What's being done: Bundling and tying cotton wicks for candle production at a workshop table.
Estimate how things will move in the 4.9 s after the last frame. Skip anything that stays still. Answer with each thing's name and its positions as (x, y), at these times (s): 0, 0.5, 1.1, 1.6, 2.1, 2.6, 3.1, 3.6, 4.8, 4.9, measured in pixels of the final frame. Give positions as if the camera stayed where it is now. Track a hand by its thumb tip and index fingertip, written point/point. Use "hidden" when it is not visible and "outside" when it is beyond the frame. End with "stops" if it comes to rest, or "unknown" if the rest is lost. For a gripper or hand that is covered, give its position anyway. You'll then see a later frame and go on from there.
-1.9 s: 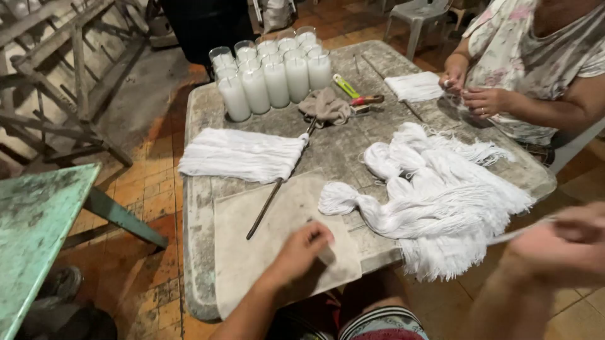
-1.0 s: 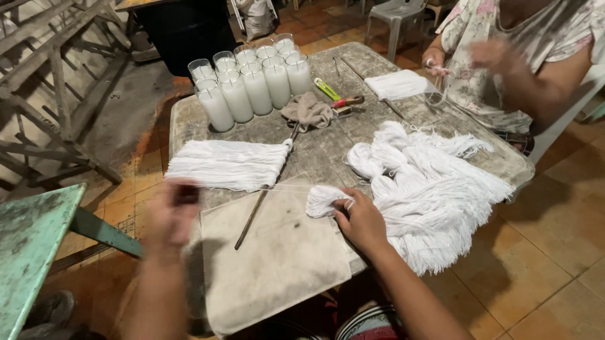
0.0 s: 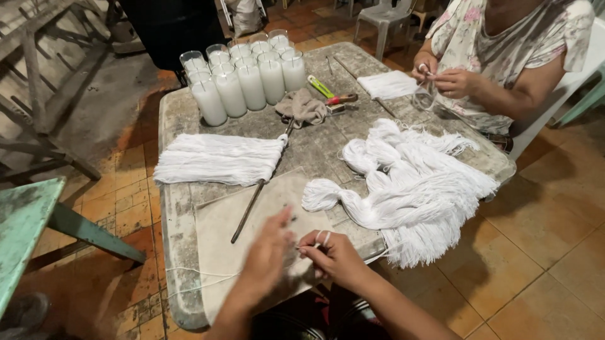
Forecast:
small bunch of white wick strands: (321, 242) (350, 246) (348, 248) (348, 249) (386, 220) (323, 259) (316, 263) (313, 258) (312, 272) (320, 278)
left hand: (289, 231)/(293, 212) (231, 260)/(232, 268) (229, 267)/(229, 264) (226, 279)/(224, 277) (206, 271)/(206, 269) (304, 255)/(311, 241) (307, 265)/(305, 266) (294, 254)/(296, 249) (307, 253)/(308, 255) (309, 265)/(314, 258)
right hand: (301, 250)/(300, 252) (366, 203)/(368, 205) (374, 205)/(369, 202) (373, 206)/(367, 204) (395, 207)/(398, 208) (305, 259)/(300, 258) (307, 258)/(308, 263) (306, 258)/(306, 259) (312, 286)/(313, 299) (300, 308)/(297, 292)

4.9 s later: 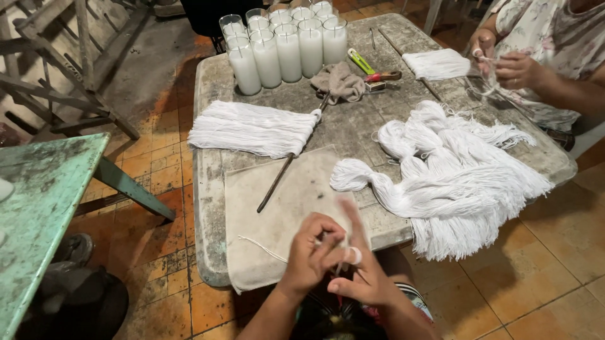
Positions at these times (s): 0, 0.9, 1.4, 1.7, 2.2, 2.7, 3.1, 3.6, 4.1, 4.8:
small bunch of white wick strands: (348, 257) (410, 171) (373, 175) (372, 175) (370, 176) (372, 176) (377, 172) (349, 204) (378, 209) (380, 215)
twisted skein of white cotton thread: (418, 198) (440, 197) (430, 193) (426, 192) (425, 191) (425, 193) (430, 196) (411, 201) stops
left hand: (338, 243)/(343, 237) (330, 180)/(331, 176) (338, 176)/(335, 174) (335, 173)/(333, 171) (338, 176)/(335, 175) (303, 150)/(306, 152) (81, 136)/(105, 141) (329, 204)/(328, 197) (267, 214)/(267, 208) (269, 251)/(268, 247)
right hand: (325, 283)/(323, 267) (384, 165)/(384, 159) (357, 180)/(355, 174) (358, 182)/(354, 176) (358, 184)/(353, 179) (359, 182)/(355, 178) (363, 172)/(364, 168) (324, 207)/(329, 180) (386, 176)/(383, 177) (401, 174)/(396, 173)

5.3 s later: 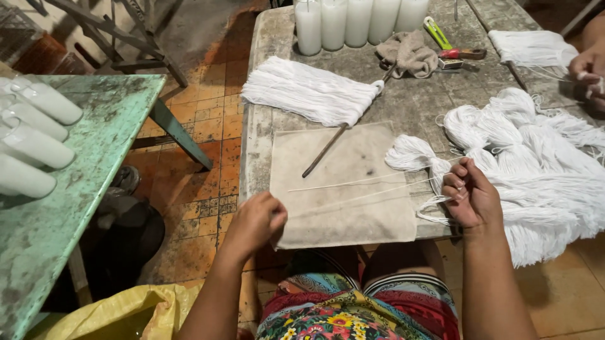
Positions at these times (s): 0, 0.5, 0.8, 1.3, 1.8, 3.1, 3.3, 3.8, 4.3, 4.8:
small bunch of white wick strands: (432, 201) (434, 200) (452, 204) (414, 208) (395, 229) (403, 213) (392, 219) (477, 221) (485, 150) (437, 154)
twisted skein of white cotton thread: (496, 192) (496, 192) (496, 192) (496, 192) (496, 192) (496, 192) (496, 192) (496, 192) (496, 192) (509, 181)
left hand: (284, 215)/(280, 217) (289, 190)/(285, 190) (268, 183)/(263, 179) (388, 208)/(389, 191) (394, 224)/(396, 217) (385, 204)/(386, 200) (384, 198)/(386, 198) (398, 228)/(393, 228) (390, 149)/(389, 147) (387, 142)/(386, 143)
right hand: (468, 162)/(465, 163) (469, 163)/(465, 165) (463, 175)/(469, 178) (388, 199)/(388, 194) (374, 206)/(366, 212) (422, 199)/(416, 207) (379, 236)/(371, 203) outside (455, 141)/(467, 128) (413, 157)/(424, 131)

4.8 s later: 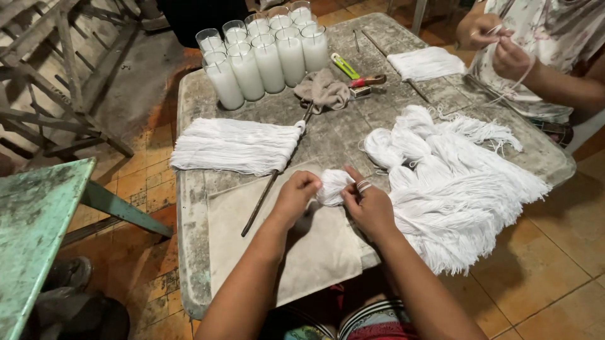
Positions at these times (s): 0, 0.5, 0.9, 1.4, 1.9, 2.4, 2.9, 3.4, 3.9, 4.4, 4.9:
small bunch of white wick strands: (363, 186) (362, 189) (355, 194) (357, 190) (350, 188) (355, 188) (364, 185) (372, 197) (348, 250) (360, 244) (353, 231)
twisted skein of white cotton thread: (418, 210) (416, 212) (415, 213) (414, 212) (410, 210) (411, 209) (411, 210) (411, 221) (410, 226) stops
left hand: (319, 183)/(319, 183) (322, 193)/(320, 190) (326, 190)/(325, 189) (324, 187)/(324, 189) (325, 187)/(324, 189) (335, 193)/(335, 187) (289, 165)/(286, 166) outside/(2, 207) (281, 223)/(278, 226) (204, 245)/(204, 239) (239, 235)/(238, 233)
right hand: (343, 194)/(346, 167) (343, 198)/(345, 170) (338, 202)/(334, 187) (342, 195)/(340, 186) (339, 193)/(339, 188) (341, 189)/(343, 185) (347, 187)/(349, 180) (347, 193)/(347, 192) (321, 235)/(321, 235) (379, 194)/(380, 195) (363, 187)/(365, 188)

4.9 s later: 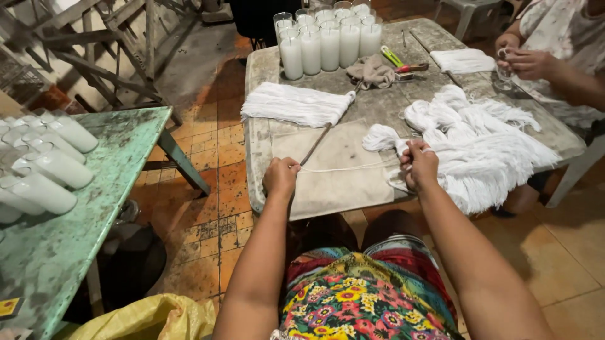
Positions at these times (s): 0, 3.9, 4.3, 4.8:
small bunch of white wick strands: (397, 175) (408, 126) (350, 86) (370, 84)
left hand: (299, 167)/(298, 166) (245, 176)/(250, 175) (332, 79)/(340, 86) (342, 94)/(341, 97)
right hand: (410, 140)/(412, 142) (388, 125)/(388, 129) (336, 94)/(336, 90) (347, 78)/(348, 79)

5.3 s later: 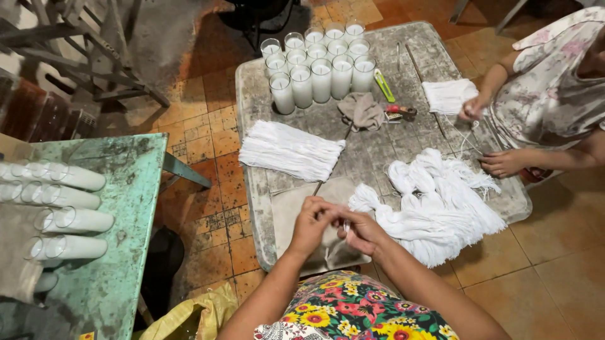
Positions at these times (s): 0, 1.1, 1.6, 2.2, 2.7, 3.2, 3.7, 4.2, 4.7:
metal rod with white wick bundles: (300, 153) (300, 153) (300, 153) (300, 153) (300, 153) (290, 147) (312, 159) (317, 184) (334, 202)
small bunch of white wick strands: (340, 234) (351, 196) (359, 194) (364, 218) (364, 214) (401, 207) (366, 108) (429, 159) (434, 189)
left hand: (335, 212)/(336, 209) (337, 199)/(335, 195) (349, 220)/(353, 213) (363, 213)/(370, 210) (338, 201)/(339, 200) (297, 183)/(299, 181) (264, 195)/(270, 200) (292, 198)/(281, 208) (307, 209)/(290, 217)
right hand: (336, 212)/(330, 209) (354, 189)/(352, 195) (336, 208)/(371, 157) (350, 240)/(353, 242) (360, 214)/(359, 219) (390, 208)/(389, 201) (350, 109)/(348, 105) (408, 174)/(421, 147) (421, 207)/(426, 172)

